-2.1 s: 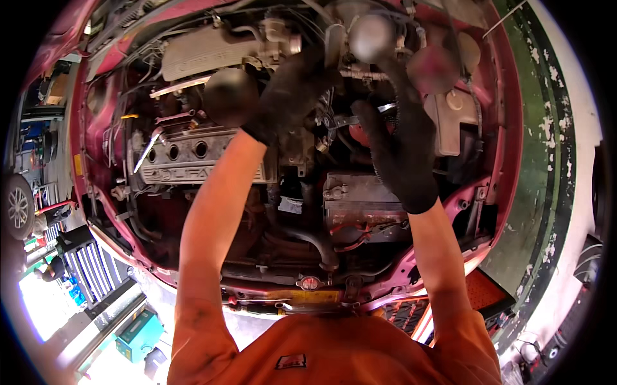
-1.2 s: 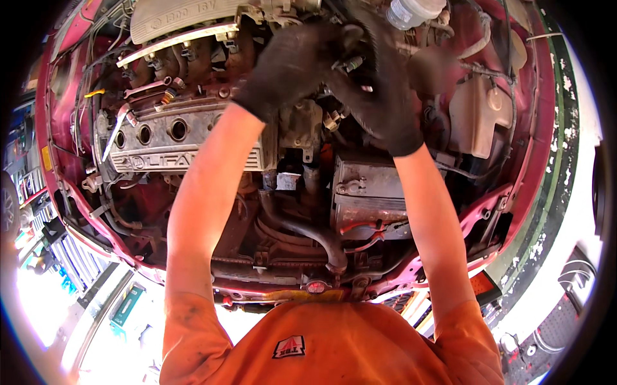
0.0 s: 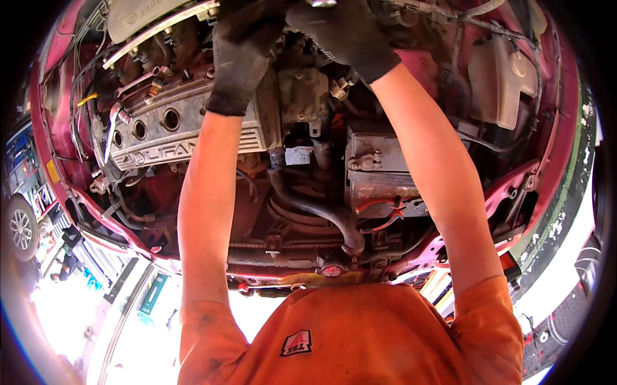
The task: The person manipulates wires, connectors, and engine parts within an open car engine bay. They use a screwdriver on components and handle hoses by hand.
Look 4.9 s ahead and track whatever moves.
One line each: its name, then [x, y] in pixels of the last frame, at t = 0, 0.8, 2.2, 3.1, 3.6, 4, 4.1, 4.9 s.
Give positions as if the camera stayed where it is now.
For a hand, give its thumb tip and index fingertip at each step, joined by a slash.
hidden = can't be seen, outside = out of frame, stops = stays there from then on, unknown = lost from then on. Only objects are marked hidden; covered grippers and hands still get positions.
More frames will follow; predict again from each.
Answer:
long silver pliers: [345, 16] [355, 27] hidden hidden [339, 15] [324, 10] [327, 10] hidden
left hand: [265, 35]/[275, 15] [278, 22]/[293, 6] [281, 19]/outside [359, 28]/[352, 1] [338, 37]/[339, 27] [323, 22]/[321, 11] [329, 23]/[329, 10] [280, 4]/outside
right hand: [290, 16]/outside [313, 1]/outside [332, 42]/outside [360, 53]/[356, 38] [348, 77]/[342, 76] [357, 103]/[358, 99] [352, 91]/[352, 84] [315, 48]/outside

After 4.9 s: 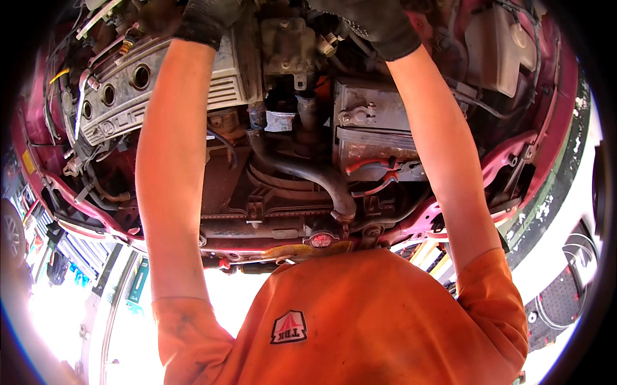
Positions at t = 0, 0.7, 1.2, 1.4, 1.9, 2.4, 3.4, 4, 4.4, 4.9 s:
long silver pliers: hidden hidden outside outside outside outside outside [399, 83] [392, 254] [359, 252]
left hand: outside outside outside outside outside outside outside [411, 152]/[430, 119] [363, 279]/[363, 261] [334, 270]/[334, 261]
right hand: outside outside outside outside outside outside [322, 1]/outside [545, 136]/[553, 103] [426, 258]/[419, 245] [391, 253]/[394, 246]

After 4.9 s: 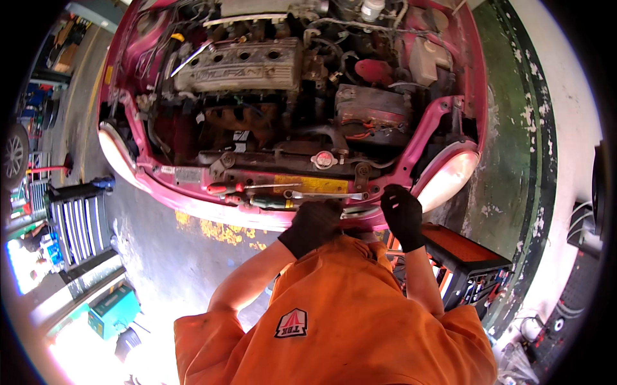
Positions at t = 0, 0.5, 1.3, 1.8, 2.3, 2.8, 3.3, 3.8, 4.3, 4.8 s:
long silver pliers: [355, 212] [192, 190] [199, 167] [196, 163] [196, 163] [196, 163] [196, 163] [196, 163] hidden hidden
green and yellow screwdriver: [285, 203] [269, 198] [338, 195] [437, 29] [368, 5] [355, 8] [338, 47] hidden hidden hidden
left hand: [333, 224]/[333, 212] [203, 221]/[200, 216] [199, 187]/[187, 187] [338, 103]/[335, 92] [347, 57]/[333, 54] [345, 53]/[325, 46] [338, 66]/[331, 64] [317, 68]/[310, 69] [316, 54]/[316, 61] [309, 59]/[309, 75]
right hand: [382, 198]/[383, 192] [280, 201]/[283, 193] [345, 185]/[343, 177] [446, 35]/[444, 23] [372, 0]/outside [321, 4]/[318, 3] [340, 52]/[329, 50] [333, 60]/[320, 57] [338, 59]/[324, 58] [336, 58]/[325, 58]

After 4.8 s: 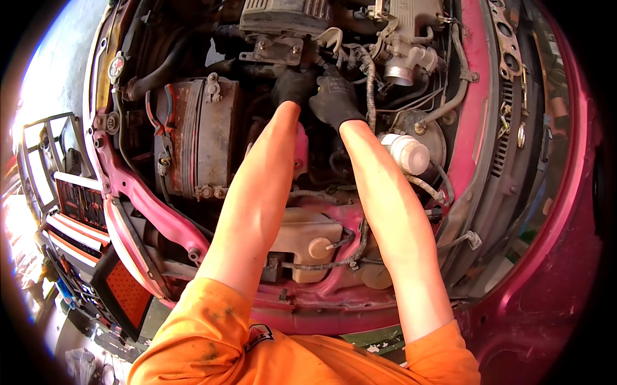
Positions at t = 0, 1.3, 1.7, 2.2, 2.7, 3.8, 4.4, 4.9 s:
green and yellow screwdriver: hidden [336, 22] [339, 29] [348, 34] [349, 32] [338, 29] [308, 21] [320, 31]
left hand: [318, 64]/[301, 70] [322, 74]/[312, 84] [327, 70]/[308, 81] [324, 71]/[307, 82] [321, 72]/[309, 84] [319, 75]/[305, 82] [321, 78]/[308, 85] [330, 86]/[317, 78]
right hand: [317, 100]/[320, 87] outside outside outside outside outside outside outside/[324, 5]

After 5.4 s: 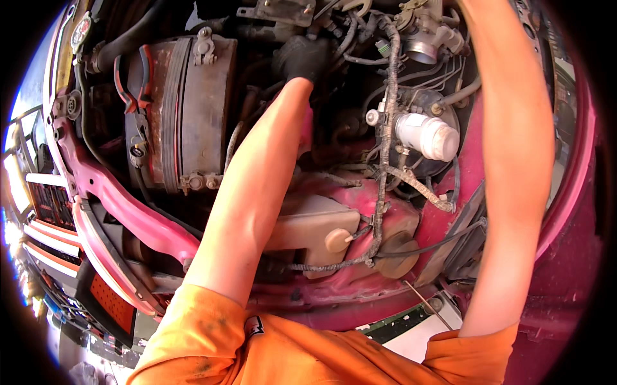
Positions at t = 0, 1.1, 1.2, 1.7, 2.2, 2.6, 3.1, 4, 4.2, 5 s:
green and yellow screwdriver: [326, 10] [352, 43] [343, 43] [365, 2] [359, 7] [369, 20] outside outside outside outside
left hand: [322, 42]/[309, 50] [322, 40]/[303, 45] [315, 40]/[299, 46] [314, 39]/[295, 44] [324, 49]/[306, 46] [329, 44]/[311, 51] [322, 49]/[307, 47] [333, 49]/[316, 53] [333, 48]/[315, 55] [330, 43]/[315, 54]
right hand: outside [373, 51]/[375, 48] [366, 59]/[369, 53] outside [371, 4]/outside [385, 22]/[391, 20] outside outside outside outside

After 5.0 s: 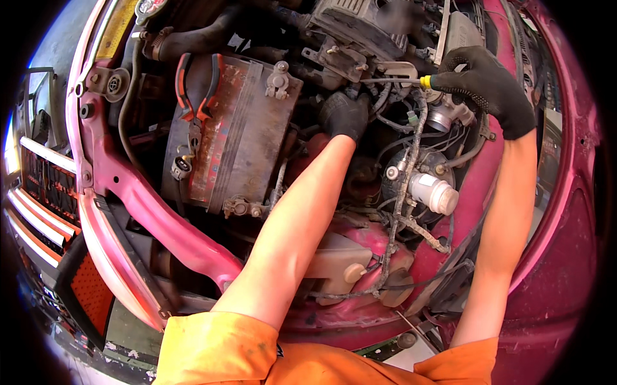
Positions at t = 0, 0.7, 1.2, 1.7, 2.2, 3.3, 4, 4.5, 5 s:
green and yellow screwdriver: [427, 82] [428, 60] [357, 152] hidden hidden [339, 203] [347, 195] [368, 157] [420, 64]
left hand: [366, 99]/[348, 104] [368, 98]/[347, 90] [360, 84]/[365, 90] [356, 85]/[329, 82] [357, 79]/[345, 63] [353, 74]/[334, 68] [361, 85]/[335, 80] [355, 89]/[329, 88] [365, 97]/[344, 104]
right hand: [452, 85]/[438, 80] [463, 39]/[464, 34] [358, 109]/[360, 104] [353, 119]/[351, 110] [364, 98]/[378, 85] [351, 107]/[348, 101] [354, 115]/[352, 108] [374, 94]/[376, 78] [449, 30]/[447, 23]

